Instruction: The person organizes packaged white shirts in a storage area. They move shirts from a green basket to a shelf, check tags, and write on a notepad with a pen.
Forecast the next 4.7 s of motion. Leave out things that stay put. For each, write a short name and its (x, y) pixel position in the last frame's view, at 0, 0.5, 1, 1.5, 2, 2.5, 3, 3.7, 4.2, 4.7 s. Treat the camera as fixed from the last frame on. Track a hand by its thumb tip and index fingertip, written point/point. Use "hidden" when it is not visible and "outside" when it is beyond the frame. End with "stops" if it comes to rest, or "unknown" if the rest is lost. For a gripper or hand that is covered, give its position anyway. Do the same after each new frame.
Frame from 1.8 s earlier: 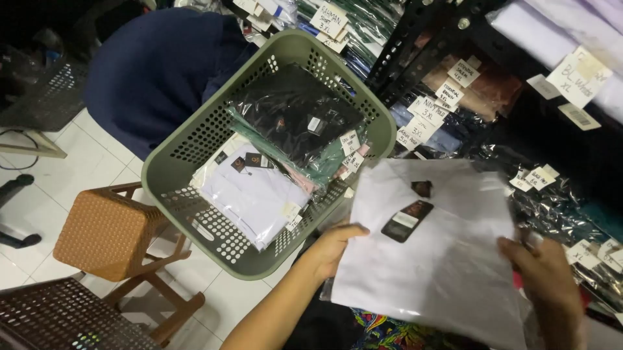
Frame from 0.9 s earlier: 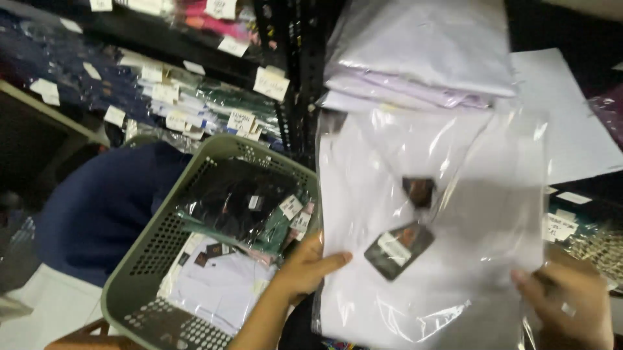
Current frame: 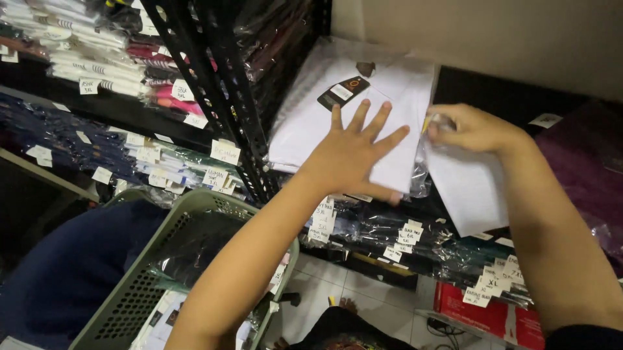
packaged white collared shirt: (352, 115) (357, 93) (347, 104) (356, 106) stops
packaged white shirt with two black tags: (175, 326) (175, 326) (175, 326) (175, 326) (175, 326) (175, 326) (175, 326) (175, 326) (175, 326) outside
silver pen: (443, 122) (462, 136) (488, 248) (439, 246) (362, 281) (336, 298) (355, 296) (317, 306) (256, 330) (265, 338)
small handwritten paper label: hidden hidden (431, 238) (413, 243) (334, 285) (316, 313) (334, 305) (293, 323) hidden hidden
left hand: (401, 204)/(408, 130) (355, 82)/(359, 92) (377, 173)/(411, 139) (373, 221)/(375, 197) (329, 282)/(331, 280) (309, 276)/(298, 244) (357, 156)/(356, 127) (304, 328)/(310, 321) outside outside
right hand: (421, 137)/(413, 122) (441, 137)/(430, 131) (441, 241)/(438, 239) (410, 242)/(418, 236) (336, 288)/(340, 289) (316, 309)/(322, 307) (338, 304)/(341, 295) (298, 323)/(297, 319) (242, 345)/(243, 340) outside/(252, 348)

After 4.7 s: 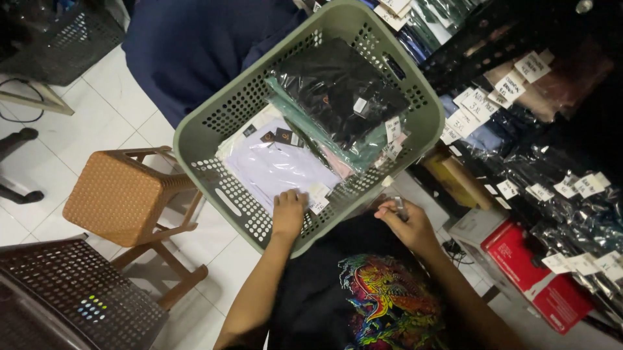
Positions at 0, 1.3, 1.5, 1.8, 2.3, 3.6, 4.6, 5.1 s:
packaged white shirt with two black tags: (280, 170) (449, 197) (489, 204) outside outside outside outside outside
silver pen: (400, 208) (495, 221) (520, 236) outside outside outside outside outside
small handwritten paper label with tape: (318, 201) (390, 276) (404, 273) (536, 303) outside outside outside outside
left hand: (303, 204)/(302, 197) (364, 246)/(359, 233) (370, 169)/(379, 160) (475, 189)/(472, 143) (575, 205)/(568, 182) outside outside outside
right hand: (379, 211)/(378, 208) (449, 232)/(451, 230) (477, 240)/(480, 237) outside outside outside outside outside

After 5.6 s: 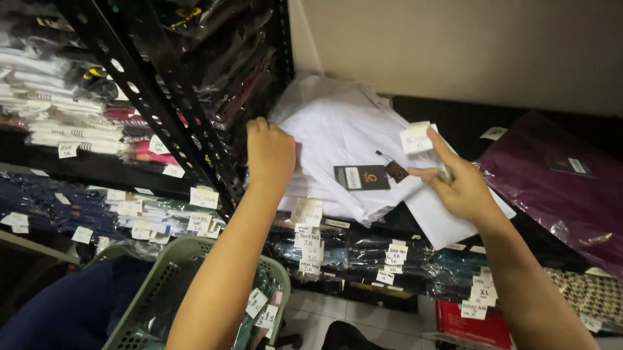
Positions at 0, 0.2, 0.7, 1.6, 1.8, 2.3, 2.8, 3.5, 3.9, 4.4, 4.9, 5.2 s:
packaged white shirt with two black tags: (346, 156) (343, 153) (319, 130) (318, 135) (318, 135) (318, 135) (318, 135) (318, 135) (318, 135) (335, 147) stops
silver pen: (443, 177) (426, 196) (339, 161) (402, 222) (395, 232) (357, 269) (353, 283) (369, 290) (348, 234) (362, 221) (368, 227) (367, 227)
small handwritten paper label: hidden hidden hidden (249, 201) (271, 224) (286, 264) (285, 282) (282, 306) hidden hidden hidden hidden
small handwritten paper label with tape: (417, 138) (407, 153) (329, 115) (366, 200) (358, 210) (316, 262) (310, 285) (324, 289) (301, 290) (301, 271) (305, 236) (304, 230)
left hand: (280, 142)/(278, 141) (274, 137)/(274, 133) (279, 173)/(275, 165) (268, 189)/(265, 194) (295, 223)/(294, 219) (307, 256)/(310, 258) (304, 272)/(308, 273) (267, 276)/(309, 276) (294, 278)/(287, 296) (297, 266)/(296, 272) (299, 234)/(303, 233) (299, 231)/(300, 228)
right hand: (427, 175)/(433, 130) (406, 201)/(420, 145) (333, 147)/(334, 121) (381, 209)/(378, 198) (369, 217)/(373, 206) (327, 266)/(326, 256) (325, 282)/(325, 304) (340, 288)/(331, 289) (332, 215)/(335, 195) (354, 199)/(352, 194) (373, 199)/(355, 196) (379, 196)/(355, 196)

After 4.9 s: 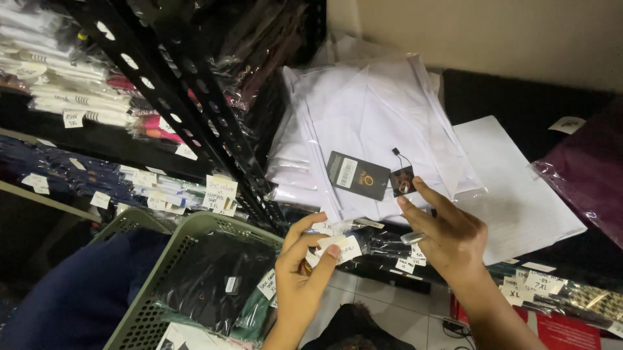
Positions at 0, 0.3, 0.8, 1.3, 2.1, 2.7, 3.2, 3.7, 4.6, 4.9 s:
silver pen: (413, 237) (413, 238) (413, 238) (413, 237) (412, 236) (412, 236) (410, 234) (409, 230) (413, 234) (394, 232)
small handwritten paper label: hidden hidden hidden hidden hidden hidden hidden (300, 290) (328, 315) (335, 322)
small handwritten paper label with tape: (342, 249) (340, 242) (349, 239) (345, 235) (345, 236) (344, 242) (346, 247) (323, 258) (357, 291) (369, 293)
left hand: (335, 247)/(339, 245) (335, 244)/(336, 238) (344, 240)/(348, 237) (340, 236)/(344, 232) (341, 236)/(345, 232) (341, 240)/(347, 238) (343, 247)/(348, 248) (281, 260)/(311, 264) (343, 293)/(346, 294) (352, 296)/(361, 287)
right hand: (420, 202)/(402, 202) (427, 200)/(402, 202) (406, 206)/(403, 202) (405, 203)/(402, 201) (401, 206)/(402, 202) (401, 205)/(400, 204) (400, 209)/(401, 203) (399, 208)/(397, 200) (396, 215)/(399, 204) (381, 226)/(398, 202)

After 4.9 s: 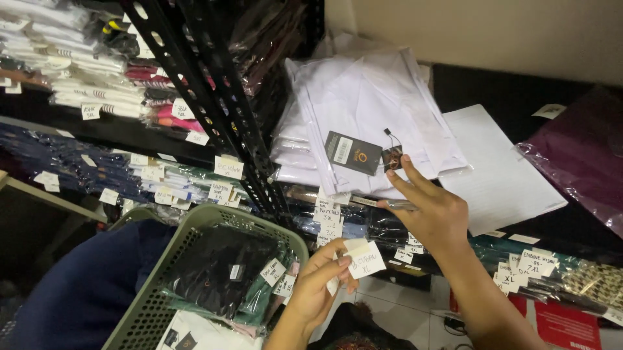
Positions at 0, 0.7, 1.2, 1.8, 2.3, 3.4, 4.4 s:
packaged white shirt with two black tags: (372, 119) (400, 26) (359, 88) (359, 118) (379, 142) (445, 183) (380, 174)
silver pen: (387, 204) (481, 43) (344, 137) (349, 196) (408, 201) (568, 217) (413, 253)
small handwritten paper label: (333, 285) (320, 291) (323, 271) (323, 265) (324, 276) (313, 279) (380, 308)
small handwritten paper label with tape: (364, 259) (349, 265) (349, 249) (347, 244) (348, 256) (341, 255) (432, 309)
left hand: (349, 261)/(358, 254) (332, 265)/(347, 261) (334, 249)/(342, 252) (334, 242)/(338, 250) (334, 255)/(348, 249) (304, 250)/(336, 253) (357, 276)/(433, 292)
right hand: (375, 200)/(390, 175) (473, 25)/(473, 63) (365, 132)/(339, 134) (387, 174)/(348, 152) (437, 192)/(411, 182) (568, 208)/(560, 226) (398, 285)/(388, 229)

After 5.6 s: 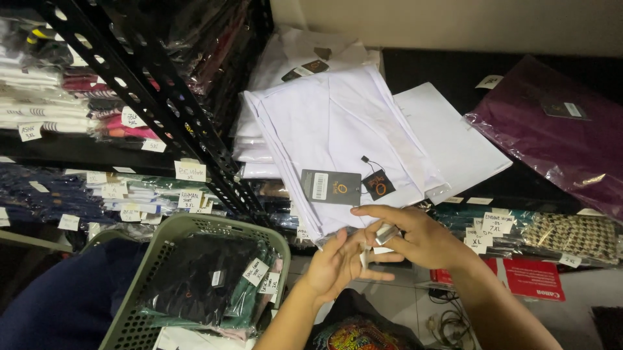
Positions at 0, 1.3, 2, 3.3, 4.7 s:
packaged white shirt with two black tags: (341, 151) (340, 149) (336, 150) (367, 141) (544, 141)
silver pen: (386, 234) (388, 262) (408, 219) (473, 148) (619, 146)
small handwritten paper label: (366, 255) (371, 239) (388, 225) (390, 235) (540, 204)
left hand: (345, 225)/(387, 222) (351, 232)/(362, 241) (348, 223)/(373, 231) (339, 228)/(350, 223) (372, 212)/(379, 192)
right hand: (379, 233)/(354, 211) (379, 263)/(357, 223) (389, 208)/(377, 175) (436, 147)/(423, 137) (596, 144)/(602, 143)

